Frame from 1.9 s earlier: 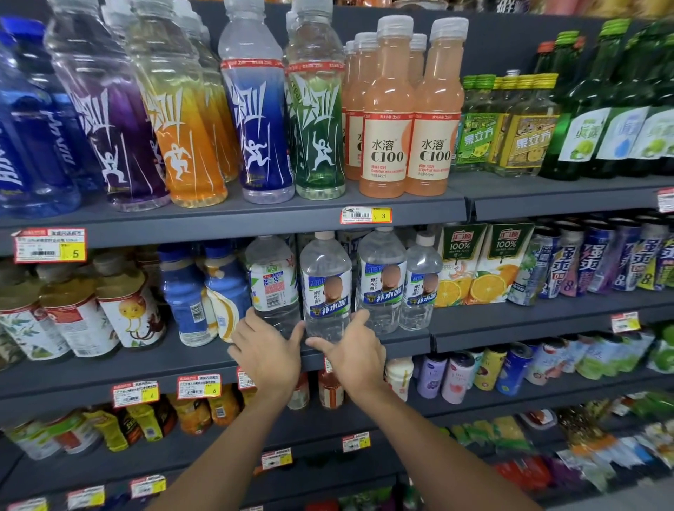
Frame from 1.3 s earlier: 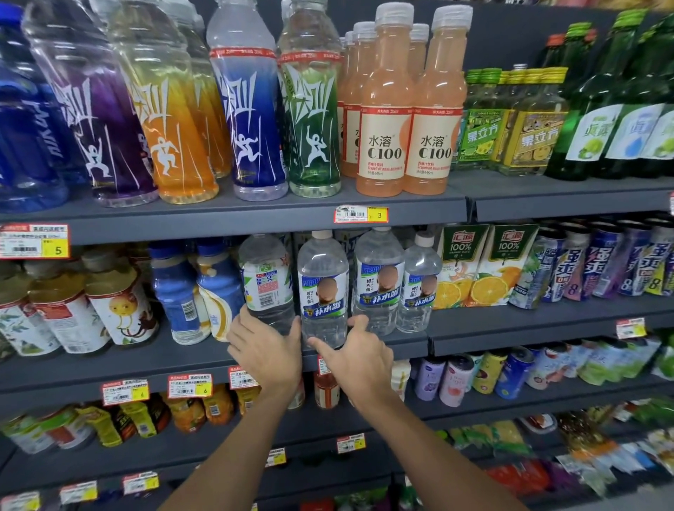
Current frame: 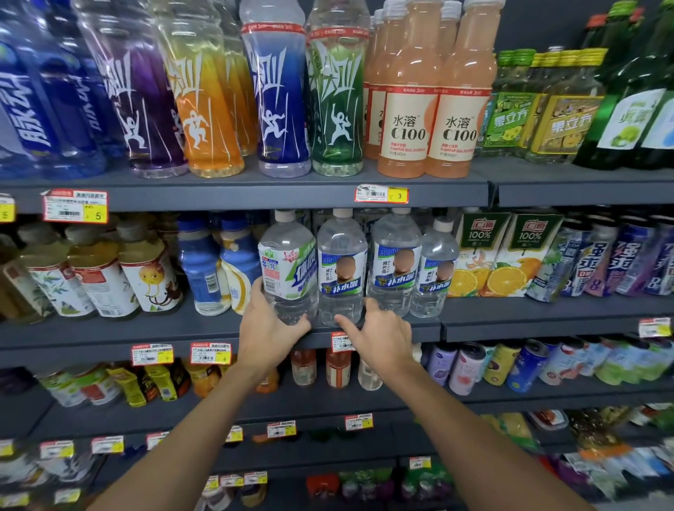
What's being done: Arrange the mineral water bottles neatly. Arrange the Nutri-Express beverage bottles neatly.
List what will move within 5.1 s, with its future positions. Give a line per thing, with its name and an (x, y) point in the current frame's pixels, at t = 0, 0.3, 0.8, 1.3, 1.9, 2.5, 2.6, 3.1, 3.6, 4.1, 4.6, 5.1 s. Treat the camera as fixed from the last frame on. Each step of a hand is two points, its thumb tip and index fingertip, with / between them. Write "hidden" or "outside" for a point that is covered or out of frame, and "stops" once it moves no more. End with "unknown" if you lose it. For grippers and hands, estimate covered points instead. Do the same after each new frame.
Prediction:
left hand: (312, 313)/(273, 277) (310, 317)/(263, 294) (290, 320)/(283, 283) (293, 326)/(278, 283) (293, 322)/(278, 284) (292, 322)/(275, 286) (292, 321)/(275, 286) (248, 302)/(240, 296) (211, 291)/(183, 283) (217, 293)/(198, 279) (196, 308)/(191, 286) (199, 313)/(177, 292)
right hand: (340, 311)/(369, 302) (329, 317)/(368, 309) (331, 319)/(369, 304) (336, 324)/(371, 309) (337, 321)/(367, 312) (338, 321)/(367, 311) (337, 320)/(368, 310) (300, 316)/(331, 325) (237, 306)/(264, 289) (229, 297)/(268, 292) (226, 313)/(255, 299) (230, 318)/(253, 308)

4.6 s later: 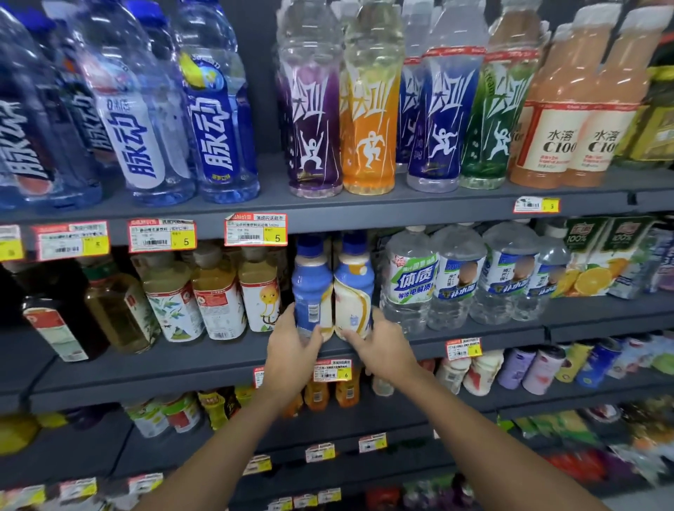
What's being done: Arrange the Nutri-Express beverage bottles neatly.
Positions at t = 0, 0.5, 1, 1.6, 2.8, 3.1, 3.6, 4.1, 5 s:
left hand: (319, 325)/(307, 303) (324, 330)/(293, 310) (328, 324)/(317, 308) (317, 328)/(301, 306) (329, 332)/(306, 298) (327, 327)/(307, 303) (327, 327)/(303, 301) (329, 339)/(311, 300) (328, 344)/(298, 297)
right hand: (344, 328)/(364, 312) (350, 333)/(363, 321) (343, 331)/(359, 322) (352, 329)/(360, 325) (349, 330)/(362, 316) (348, 331)/(364, 321) (344, 332)/(375, 320) (349, 339)/(372, 317) (354, 341)/(379, 320)

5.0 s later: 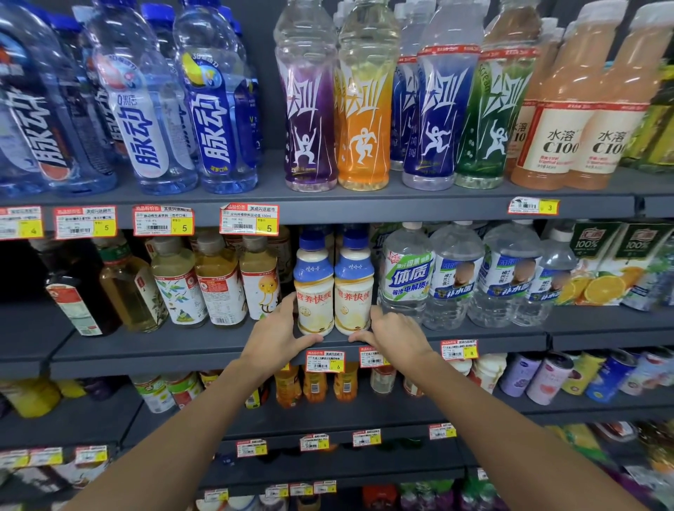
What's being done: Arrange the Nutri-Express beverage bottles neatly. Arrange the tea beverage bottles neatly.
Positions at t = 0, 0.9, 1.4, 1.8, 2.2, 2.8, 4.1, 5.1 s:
left hand: (322, 336)/(297, 289) (323, 334)/(299, 287) (321, 333)/(297, 288) (299, 318)/(278, 295) (234, 314)/(210, 305) (239, 309)/(207, 311) (231, 322)/(212, 315) (237, 327)/(216, 309)
right hand: (348, 335)/(376, 316) (349, 335)/(377, 322) (359, 335)/(362, 322) (333, 336)/(358, 330) (267, 325)/(287, 317) (248, 307)/(285, 293) (253, 325)/(284, 313) (257, 330)/(284, 315)

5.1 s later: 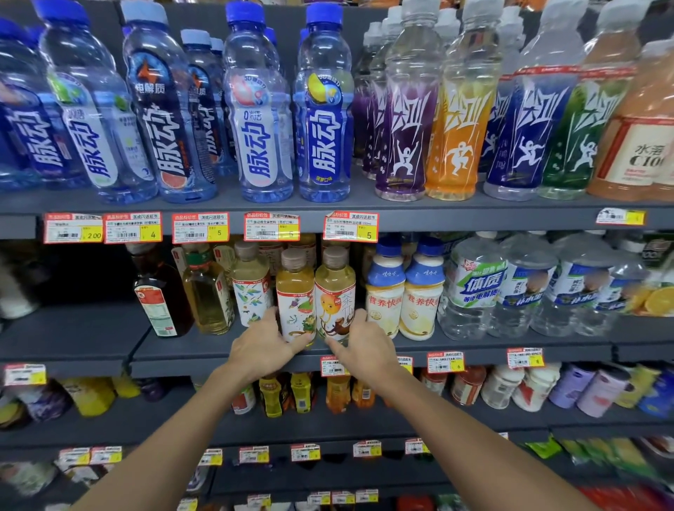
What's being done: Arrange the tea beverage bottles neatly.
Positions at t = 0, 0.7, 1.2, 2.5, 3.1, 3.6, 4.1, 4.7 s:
left hand: (310, 331)/(285, 313) (307, 336)/(288, 311) (301, 341)/(291, 307) (304, 345)/(287, 317) (308, 342)/(290, 315) stops
right hand: (328, 335)/(353, 320) (323, 339)/(355, 324) (323, 348)/(353, 324) (331, 343)/(355, 330) (338, 340)/(359, 331) stops

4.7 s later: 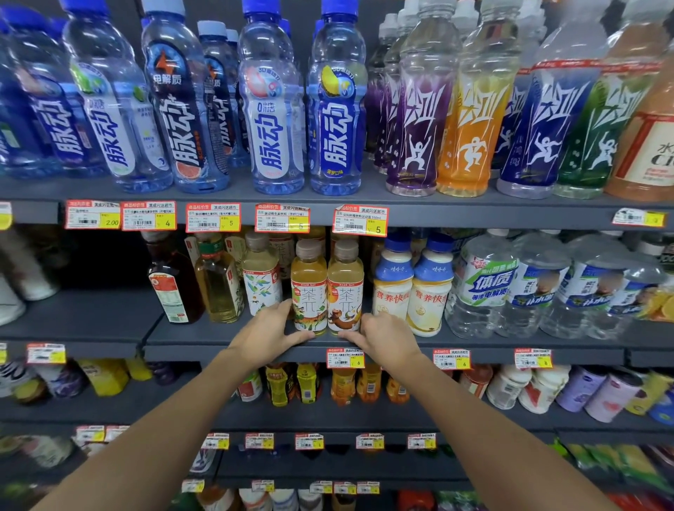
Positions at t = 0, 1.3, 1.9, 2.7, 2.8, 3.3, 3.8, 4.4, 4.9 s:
left hand: (313, 330)/(299, 303) (234, 298)/(201, 302) (228, 310)/(210, 309) (229, 322)/(206, 309) (230, 322)/(208, 305) (224, 324)/(222, 304) (225, 335)/(213, 311) (226, 335)/(218, 308) (226, 334)/(218, 305)
right hand: (340, 331)/(368, 329) (248, 303)/(281, 305) (248, 320)/(282, 318) (243, 319)/(282, 315) (245, 320)/(279, 313) (256, 322)/(280, 315) (259, 330)/(285, 317) (247, 335)/(282, 318) (250, 332)/(283, 316)

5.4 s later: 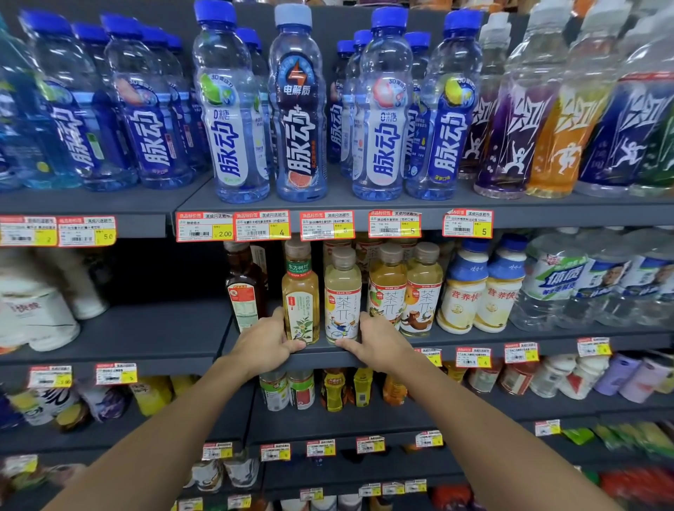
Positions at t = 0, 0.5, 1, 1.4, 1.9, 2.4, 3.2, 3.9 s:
left hand: (302, 339)/(287, 319) (303, 340)/(286, 314) (304, 339)/(287, 315) (260, 327)/(236, 326) (267, 313)/(229, 306) (273, 324)/(238, 295) (264, 330)/(236, 293) (258, 343)/(240, 303)
right hand: (336, 338)/(356, 320) (336, 340)/(360, 332) (336, 338)/(358, 332) (323, 325)/(354, 329) (284, 336)/(321, 346) (287, 331)/(318, 348) (325, 322)/(364, 310) (328, 334)/(356, 325)

